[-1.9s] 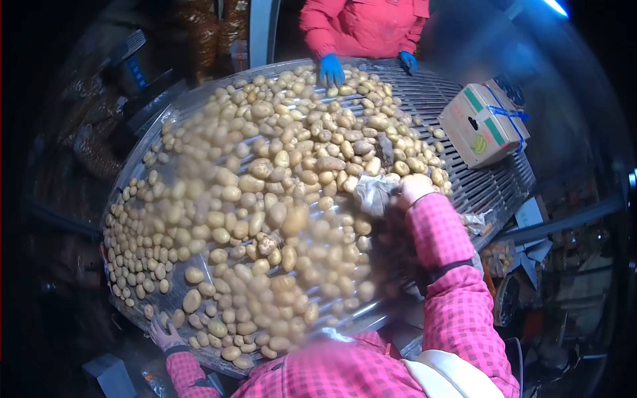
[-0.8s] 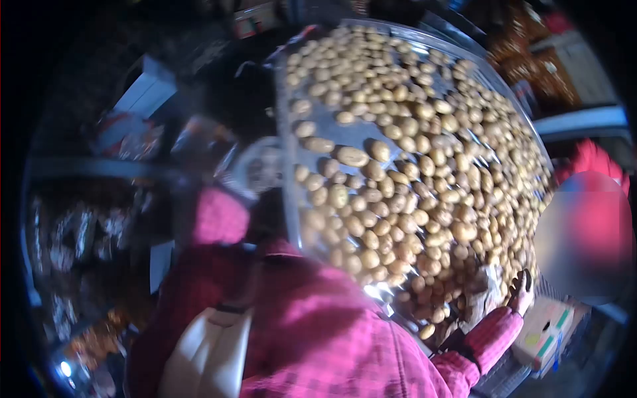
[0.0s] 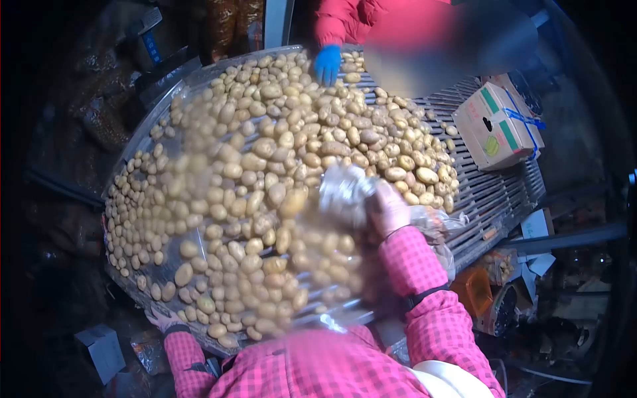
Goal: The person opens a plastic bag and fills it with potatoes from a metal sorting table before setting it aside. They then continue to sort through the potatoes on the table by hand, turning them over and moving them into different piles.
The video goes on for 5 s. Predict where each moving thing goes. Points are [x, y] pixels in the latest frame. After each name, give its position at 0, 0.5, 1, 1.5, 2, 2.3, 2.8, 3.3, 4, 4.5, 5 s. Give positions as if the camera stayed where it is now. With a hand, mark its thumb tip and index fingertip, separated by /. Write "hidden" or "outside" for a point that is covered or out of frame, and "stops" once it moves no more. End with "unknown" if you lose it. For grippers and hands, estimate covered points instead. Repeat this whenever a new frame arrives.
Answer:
crumpled plastic bag: [356, 197] [406, 130] [377, 161] [448, 215] [445, 151] [429, 142] [452, 215] [449, 162] [443, 241] [499, 221] [516, 213]
left hand: [167, 309]/[149, 304] [171, 321]/[151, 320] [173, 320]/[151, 317] [169, 314]/[149, 313] [174, 324]/[154, 324] [176, 323]/[156, 325] [174, 320]/[156, 322] [173, 323]/[155, 322] [175, 320]/[157, 320] [219, 263]/[205, 254] [416, 194]/[411, 188]
right hand: [369, 204]/[377, 179] [342, 113]/[346, 100] [306, 181]/[301, 164] [402, 213]/[407, 191] [393, 123]/[402, 110] [367, 125]/[367, 114] [395, 225]/[390, 208] [452, 163]/[455, 160] [371, 254]/[372, 225] [457, 203]/[459, 193] [428, 164]/[422, 154]

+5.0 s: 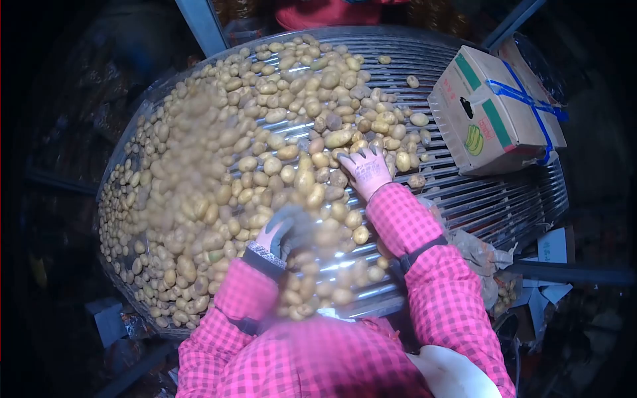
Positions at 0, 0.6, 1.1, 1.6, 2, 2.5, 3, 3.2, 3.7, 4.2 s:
handful of small dark potatoes: hidden hidden hidden [364, 136] [331, 128] [281, 166] [147, 289] [130, 345] hidden hidden
left hand: [287, 218]/[296, 208] [285, 216]/[301, 212] [308, 232]/[315, 215] [303, 229]/[313, 218] [280, 208]/[301, 200] [262, 214]/[274, 205] [136, 295]/[140, 277] [123, 350]/[123, 341] [127, 298]/[120, 294] [221, 242]/[216, 217]
right hand: [352, 169]/[343, 157] [376, 128]/[382, 116] [371, 135]/[378, 129] [355, 145]/[363, 136] [325, 141]/[329, 123] [283, 174]/[279, 152] [287, 199]/[283, 184] [291, 195]/[287, 184] [287, 210]/[290, 184] [281, 281]/[275, 258]

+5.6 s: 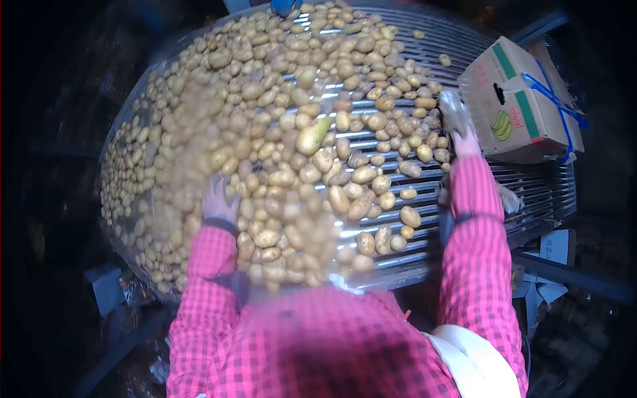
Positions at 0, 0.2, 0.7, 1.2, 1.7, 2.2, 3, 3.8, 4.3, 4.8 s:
crumpled plastic bag: [456, 114] [440, 129] [440, 184] [393, 138] [404, 84] [389, 69] [409, 101] [467, 128] [429, 93] [402, 116]
right hand: [452, 134]/[461, 123] [394, 113]/[395, 98] [404, 203]/[391, 185] [329, 156]/[316, 138] [410, 60]/[428, 51] [314, 85]/[311, 78] [349, 75]/[351, 64] [460, 153]/[470, 138] [434, 114]/[440, 101] [371, 115]/[372, 97]

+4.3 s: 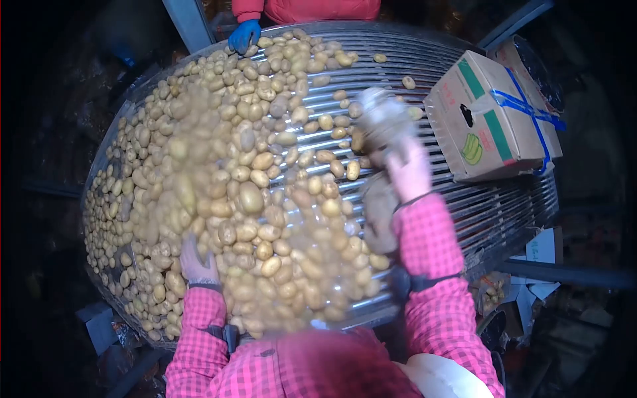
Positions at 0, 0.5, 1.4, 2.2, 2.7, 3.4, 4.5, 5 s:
crumpled plastic bag: [383, 139] [368, 162] [430, 214] stops
green-patched potato: hidden hidden [206, 270] [206, 270] [206, 270] [203, 260] hidden [127, 335]
left hand: [208, 255]/[192, 235] [209, 252]/[192, 235] [167, 271]/[157, 254] [126, 301]/[115, 288] [123, 301]/[115, 290] [142, 314]/[136, 298] [99, 320]/[100, 316] [114, 333]/[115, 330]
right hand: [394, 154]/[401, 138] [332, 157]/[332, 137] [273, 247]/[281, 220] [263, 240]/[276, 221] [181, 299]/[190, 284] [212, 265]/[218, 253] [111, 342]/[95, 329] [128, 319]/[123, 308]

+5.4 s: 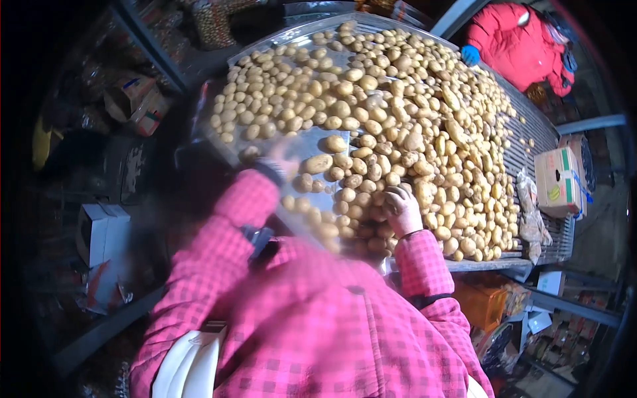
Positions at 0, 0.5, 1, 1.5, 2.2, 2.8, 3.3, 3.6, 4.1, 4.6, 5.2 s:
pale oval potato: [317, 164] [323, 164] [419, 194] [453, 300] [515, 322] hidden hidden hidden hidden hidden hidden
brownish oblong potato: [424, 192] [424, 188] [431, 210] [453, 312] [515, 332] hidden hidden hidden hidden hidden hidden
yellow oval potato: hidden hidden hidden hidden hidden hidden hidden hidden hidden [391, 133] [390, 165]
left hand: [291, 161]/[291, 141] [329, 156]/[328, 153] [406, 186]/[413, 182] [332, 175]/[335, 148] [329, 175]/[333, 145] [336, 178]/[339, 150] [334, 171]/[341, 152] [381, 104]/[381, 82] [382, 105]/[384, 87] [366, 145]/[373, 128] [366, 102]/[371, 89]
right hand: [384, 208]/[384, 195] [419, 196]/[433, 184] [449, 210]/[434, 199] [462, 320]/[460, 307] [504, 334]/[495, 324] [438, 222]/[443, 213] [401, 156]/[419, 140] [375, 165]/[379, 143] [395, 88]/[407, 80] [396, 142]/[405, 130] [390, 178]/[405, 165]

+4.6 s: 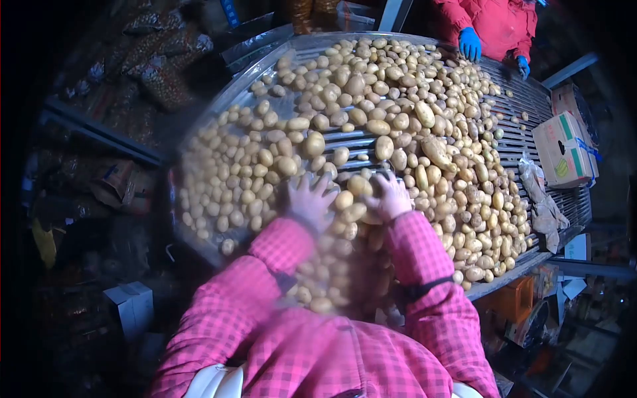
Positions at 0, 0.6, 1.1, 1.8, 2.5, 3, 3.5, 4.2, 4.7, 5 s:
yellow oval potato: [359, 186] [365, 228] [370, 237] [416, 300] [450, 282] [509, 314] [488, 320] [533, 333] [518, 291] [459, 310]
tan oblong potato: hidden hidden hidden hidden [429, 235] [500, 307] [479, 318] [545, 313] hidden hidden
left hand: [332, 213]/[336, 191] [325, 152]/[326, 134] [361, 205]/[367, 183] [385, 162]/[393, 144] [431, 235]/[437, 219] [407, 237]/[409, 218] [375, 234]/[374, 216] stops
right hand: [366, 196]/[375, 176] [368, 243]/[382, 222] [388, 235]/[391, 214] [427, 294]/[425, 286] [466, 278]/[449, 266] [514, 320]/[515, 305] [493, 327]/[493, 311] [536, 336]/[534, 331] [529, 295]/[526, 284] [471, 312]/[466, 306]

